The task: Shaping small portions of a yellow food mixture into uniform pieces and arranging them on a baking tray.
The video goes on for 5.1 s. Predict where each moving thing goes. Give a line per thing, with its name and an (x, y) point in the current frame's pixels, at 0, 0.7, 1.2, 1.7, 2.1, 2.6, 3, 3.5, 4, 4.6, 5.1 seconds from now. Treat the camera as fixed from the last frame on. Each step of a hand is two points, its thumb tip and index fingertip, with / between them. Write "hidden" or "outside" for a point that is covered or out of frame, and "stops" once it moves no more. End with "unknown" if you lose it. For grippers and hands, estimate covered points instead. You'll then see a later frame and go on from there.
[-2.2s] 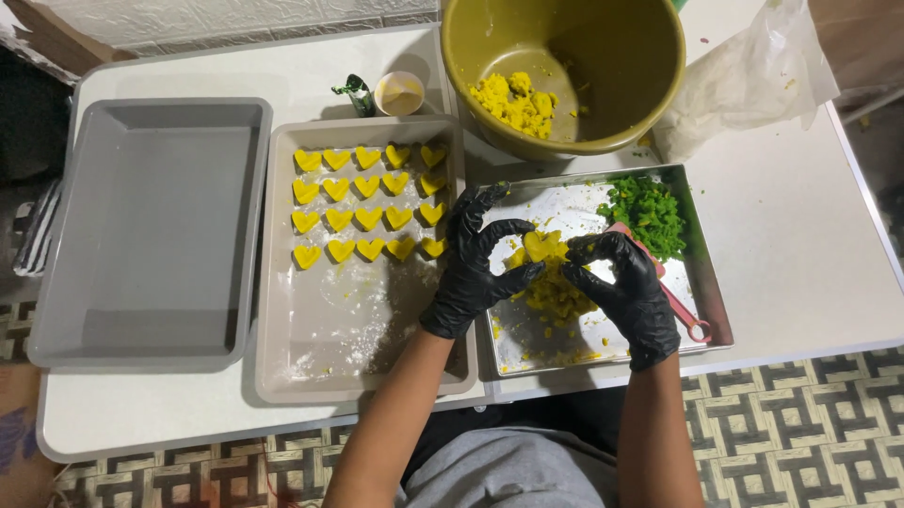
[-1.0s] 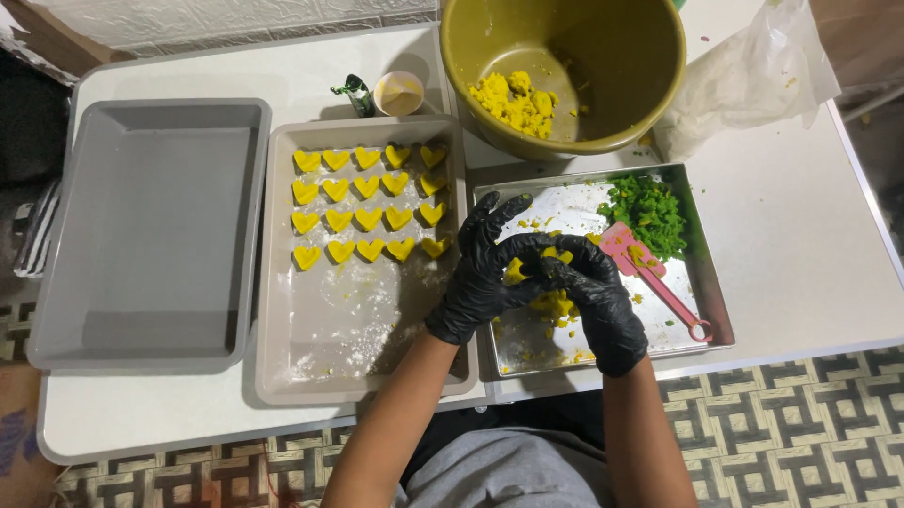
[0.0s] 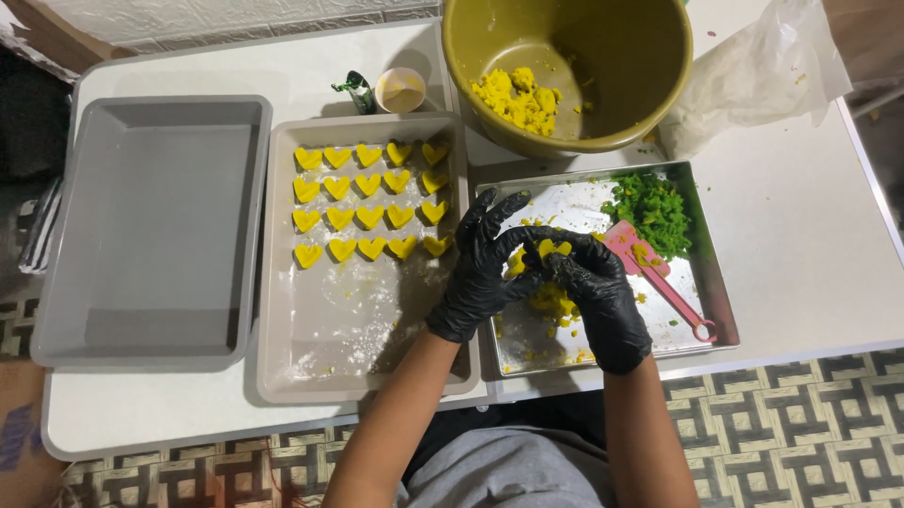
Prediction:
right hand: (543, 247)/(552, 228) (545, 248)/(553, 232) (553, 242)/(555, 232) (541, 246)/(553, 231) (542, 247)/(554, 232) (548, 252)/(555, 231) (545, 246)/(546, 221) (562, 242)/(564, 227) (562, 244)/(563, 225) (562, 243)/(557, 231) (544, 249)/(545, 229)

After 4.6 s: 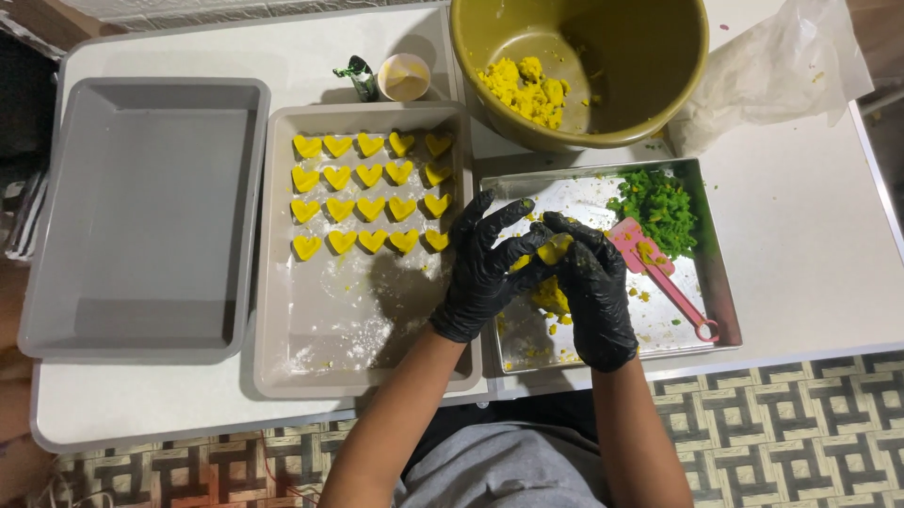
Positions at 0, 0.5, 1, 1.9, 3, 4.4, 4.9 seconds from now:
right hand: (569, 242)/(564, 230) (550, 248)/(551, 228) (552, 253)/(551, 223) (548, 249)/(554, 224) (553, 247)/(554, 225) (550, 251)/(550, 222) (551, 247)/(552, 216)

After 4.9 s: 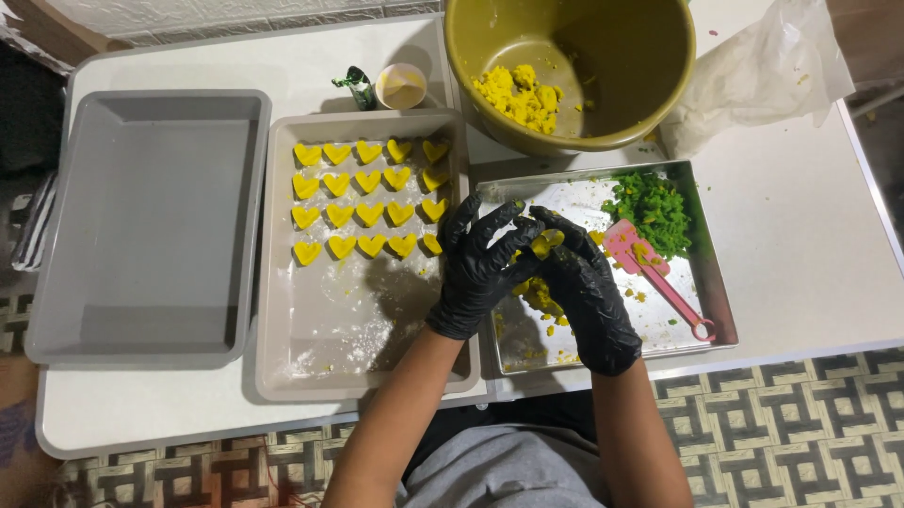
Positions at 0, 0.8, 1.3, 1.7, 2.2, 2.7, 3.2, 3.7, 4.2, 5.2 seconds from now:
right hand: (543, 246)/(544, 216) (557, 243)/(559, 226) (556, 245)/(560, 226) (554, 241)/(559, 226) (550, 247)/(557, 228) (549, 248)/(556, 220) (549, 248)/(557, 223) (543, 251)/(551, 220) (536, 252)/(543, 220) (537, 250)/(542, 222)

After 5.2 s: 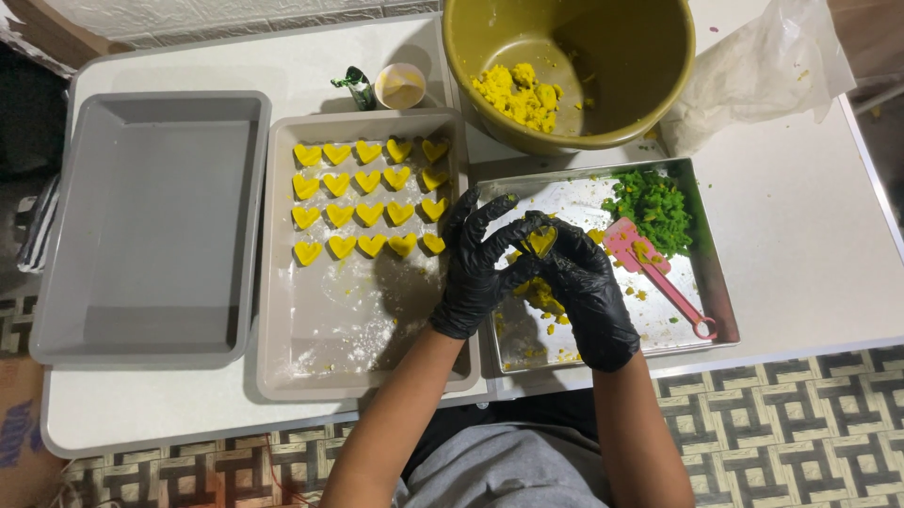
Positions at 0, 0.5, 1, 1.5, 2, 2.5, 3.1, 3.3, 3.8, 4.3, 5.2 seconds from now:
heart-shaped metal cutter: (540, 240) (539, 241) (538, 243) (533, 242) (479, 211) (464, 195) (182, 250) (187, 255) stops
yellow dough heart: (540, 240) (539, 241) (538, 243) (534, 242) (547, 243) (556, 238) (504, 249) (390, 278) (297, 297) (302, 294) (319, 285)
left hand: (538, 255)/(534, 220) (538, 256)/(535, 221) (538, 257)/(533, 222) (535, 257)/(524, 219) (489, 224)/(459, 193) (468, 211)/(437, 182) (196, 256)/(150, 258) (200, 261)/(154, 264) stops
right hand: (536, 249)/(541, 221) (532, 249)/(536, 223) (530, 250)/(535, 224) (534, 254)/(535, 226) (549, 246)/(548, 224) (552, 251)/(553, 223) (504, 250)/(507, 224) (392, 276)/(396, 249) (309, 294)/(307, 274) (299, 307)/(298, 277) (335, 287)/(329, 262)

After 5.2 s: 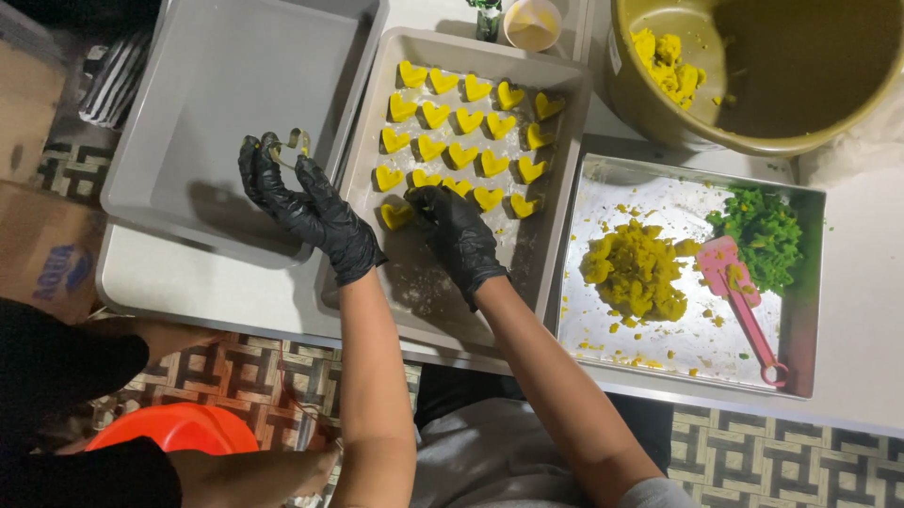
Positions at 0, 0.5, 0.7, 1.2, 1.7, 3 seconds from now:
heart-shaped metal cutter: (291, 148) (307, 148) (328, 148) (475, 238) (483, 281) hidden
yellow dough heart: (395, 214) (430, 205) (644, 241) hidden hidden hidden
left hand: (300, 156)/(255, 146) (316, 159)/(279, 142) (338, 159)/(302, 137) (474, 248)/(467, 217) (477, 276)/(472, 243) (564, 165)/(569, 143)
right hand: (411, 222)/(411, 194) (427, 226)/(432, 191) (618, 261)/(658, 221) (760, 309)/(810, 277) (773, 315)/(818, 282) (623, 200)/(626, 168)

